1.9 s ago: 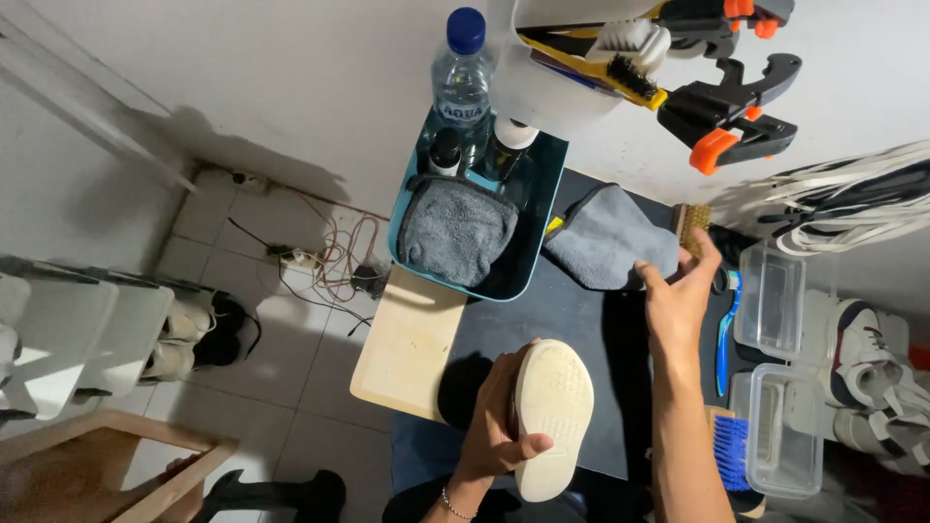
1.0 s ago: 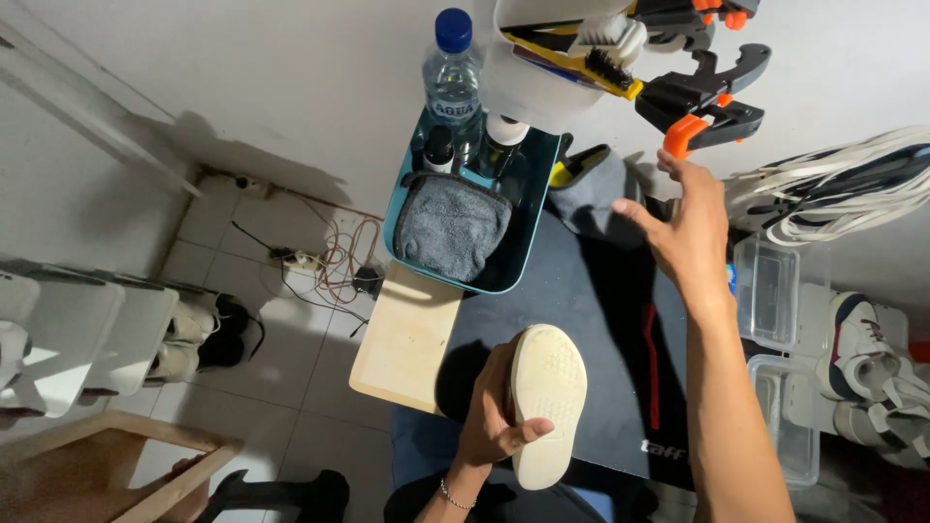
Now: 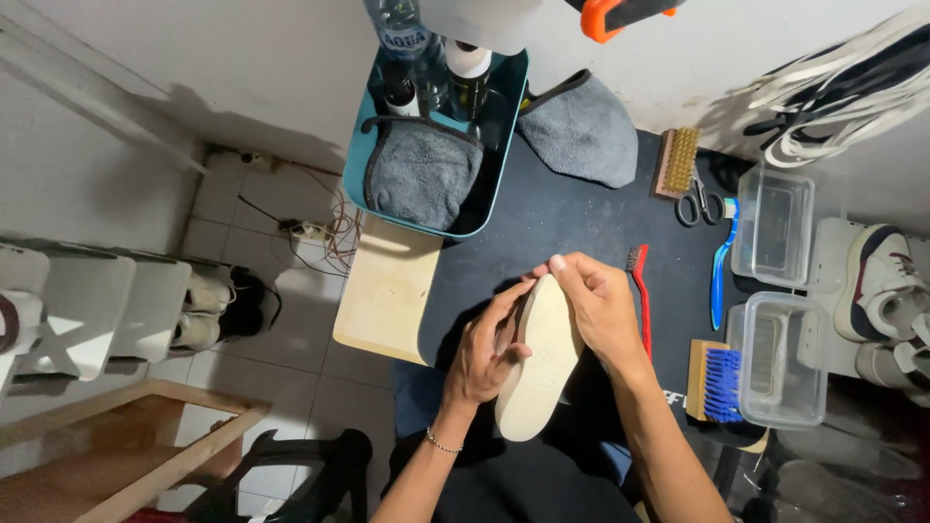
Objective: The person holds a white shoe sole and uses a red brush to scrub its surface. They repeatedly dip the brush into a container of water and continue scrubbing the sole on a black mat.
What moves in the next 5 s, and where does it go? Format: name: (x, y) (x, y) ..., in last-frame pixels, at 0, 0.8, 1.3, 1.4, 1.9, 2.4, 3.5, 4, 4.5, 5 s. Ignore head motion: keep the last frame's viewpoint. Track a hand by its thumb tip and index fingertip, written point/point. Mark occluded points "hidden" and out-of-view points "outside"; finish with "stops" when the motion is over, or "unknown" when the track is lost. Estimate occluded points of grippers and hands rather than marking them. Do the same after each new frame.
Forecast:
white-soled shoe: (541, 357) (545, 327) (568, 286) (569, 283) (567, 275) (555, 257) (557, 258) (573, 260) stops
red wire brush: (642, 295) (642, 295) (642, 295) (642, 295) (642, 295) (642, 295) (625, 160) (636, 174) (641, 189) (644, 189)
left hand: (528, 357)/(530, 282) (512, 336)/(474, 265) (599, 222)/(610, 193) (606, 201)/(622, 218) (597, 187)/(619, 219) (591, 163)/(606, 202) (584, 149)/(602, 128) (600, 159)/(607, 151) (601, 162)/(600, 159) (614, 171)/(611, 154)
right hand: (555, 256)/(540, 279) (618, 328)/(619, 318) (569, 364)/(589, 321) (563, 357)/(581, 319) (559, 351)/(578, 318) (550, 331)/(557, 317) (627, 166)/(628, 159) (629, 165)/(630, 163) stops

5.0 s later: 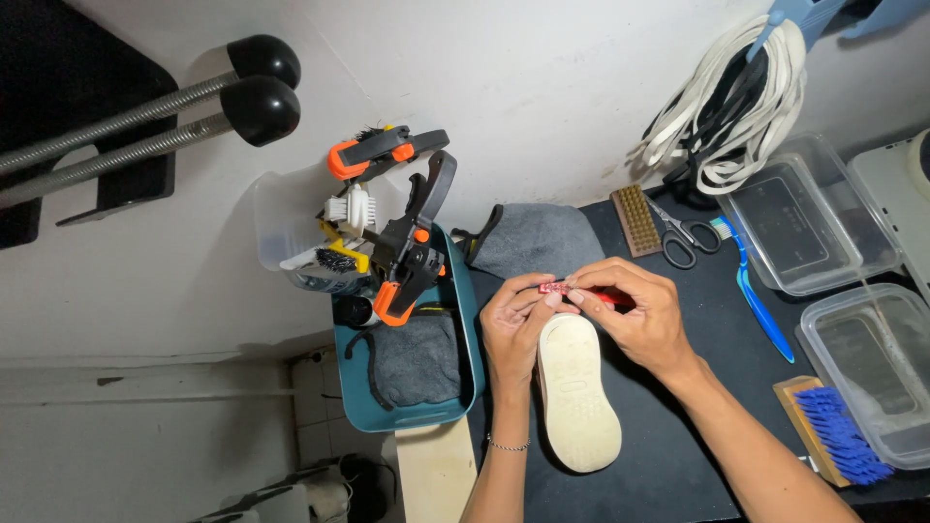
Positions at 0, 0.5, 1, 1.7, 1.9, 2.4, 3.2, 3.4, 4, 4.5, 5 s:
red wire brush: (596, 296) (598, 295) (598, 298) (582, 292) (574, 292) (604, 279) (598, 279) (598, 284) (594, 294) (574, 296) (593, 314)
right hand: (570, 288)/(571, 289) (572, 296)/(574, 275) (565, 300)/(567, 295) (566, 295)/(572, 293) (570, 292)/(571, 296) (574, 289)/(587, 280) (576, 285)/(578, 279) (575, 286)/(575, 286) (570, 298)/(571, 289) (578, 289)/(574, 281) (579, 295)/(572, 291)

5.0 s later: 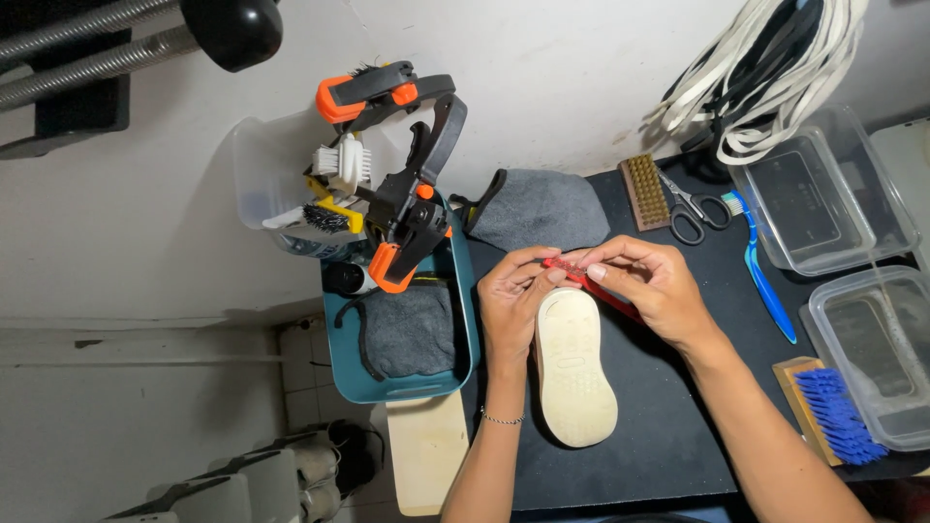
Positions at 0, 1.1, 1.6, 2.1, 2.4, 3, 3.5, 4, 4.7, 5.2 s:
red wire brush: (597, 289) (599, 287) (595, 286) (587, 279) (576, 266) (569, 256) (568, 255) (578, 248) (578, 255) (583, 247)
left hand: (565, 267)/(556, 249) (567, 268)/(558, 250) (568, 268)/(564, 244) (567, 269)/(562, 238) (566, 266)/(561, 235) (570, 270)/(546, 233) (564, 266)/(543, 233) (565, 266)/(543, 233) (564, 265)/(547, 235) (562, 264)/(550, 236)
right hand: (586, 268)/(578, 264) (590, 266)/(581, 255) (581, 275)/(579, 261) (583, 277)/(578, 263) (579, 270)/(579, 252) (576, 263)/(576, 246) (575, 262)/(578, 242) (588, 253)/(585, 233) (578, 262)/(571, 248) (592, 249)/(570, 250)

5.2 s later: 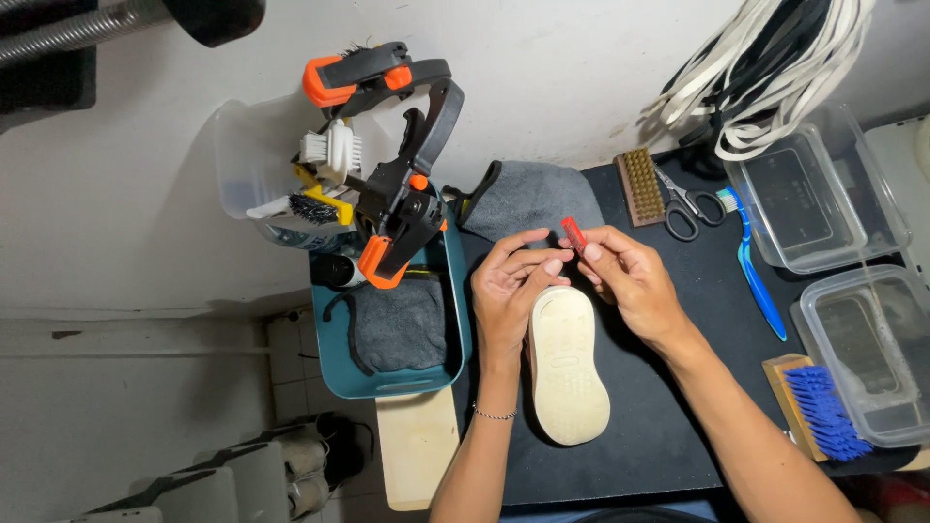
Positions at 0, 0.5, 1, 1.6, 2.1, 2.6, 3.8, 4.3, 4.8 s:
red wire brush: (580, 243) (572, 257) (566, 260) (564, 262) (563, 262) (583, 268) stops
right hand: (589, 245)/(567, 246) (583, 259)/(562, 265) (575, 261)/(555, 266) (573, 262)/(558, 270) (578, 261)/(574, 254) (563, 269)/(572, 257) (566, 268)/(578, 259) (568, 268)/(582, 252) (566, 267)/(573, 252)

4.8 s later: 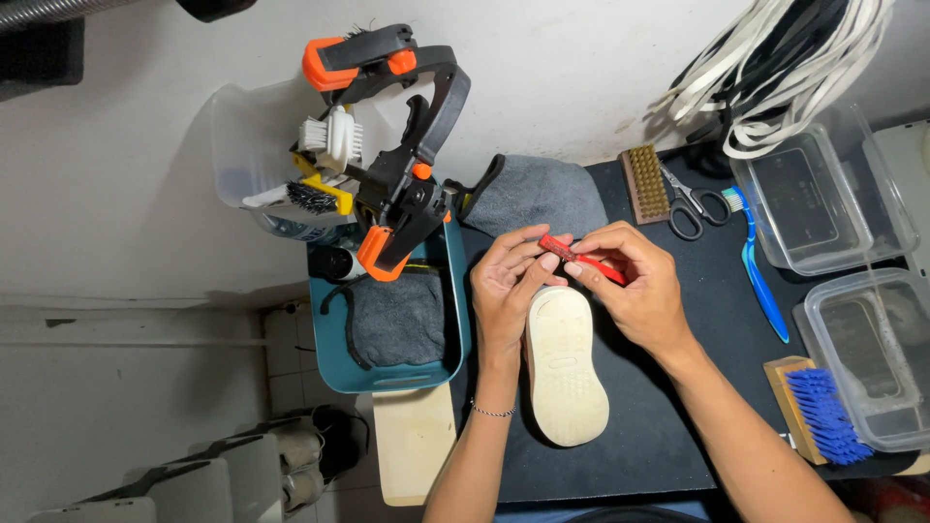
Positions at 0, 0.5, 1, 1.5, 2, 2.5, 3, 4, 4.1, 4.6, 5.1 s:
left hand: (558, 256)/(546, 229) (564, 261)/(549, 225) (547, 251)/(548, 228) (564, 260)/(561, 246) (575, 266)/(565, 246) (567, 259)/(561, 242) (573, 269)/(560, 238) (562, 258)/(553, 237) (563, 260)/(555, 236) (560, 259)/(548, 231) (564, 259)/(547, 230)

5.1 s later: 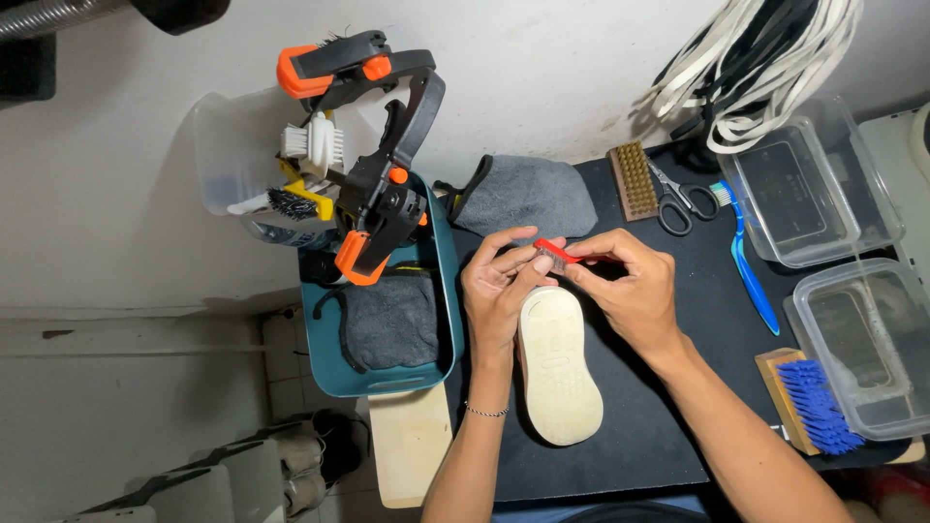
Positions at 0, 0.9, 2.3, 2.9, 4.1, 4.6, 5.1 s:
white-soled shoe: (557, 366) (559, 368) (547, 371) (550, 378) (563, 374) (580, 371) (578, 364)
red wire brush: (575, 259) (573, 263) (712, 324) (885, 344) (883, 347) (632, 443) (599, 402)
left hand: (554, 258)/(536, 229) (558, 267)/(524, 217) (485, 256)/(560, 265) (490, 269)/(561, 272) (550, 287)/(580, 292) (575, 280)/(598, 305) (565, 277)/(601, 300)
right hand: (559, 262)/(571, 252) (551, 265)/(560, 253) (709, 350)/(702, 308) (903, 372)/(879, 341) (881, 364)/(878, 328) (644, 470)/(631, 420) (614, 426)/(601, 392)

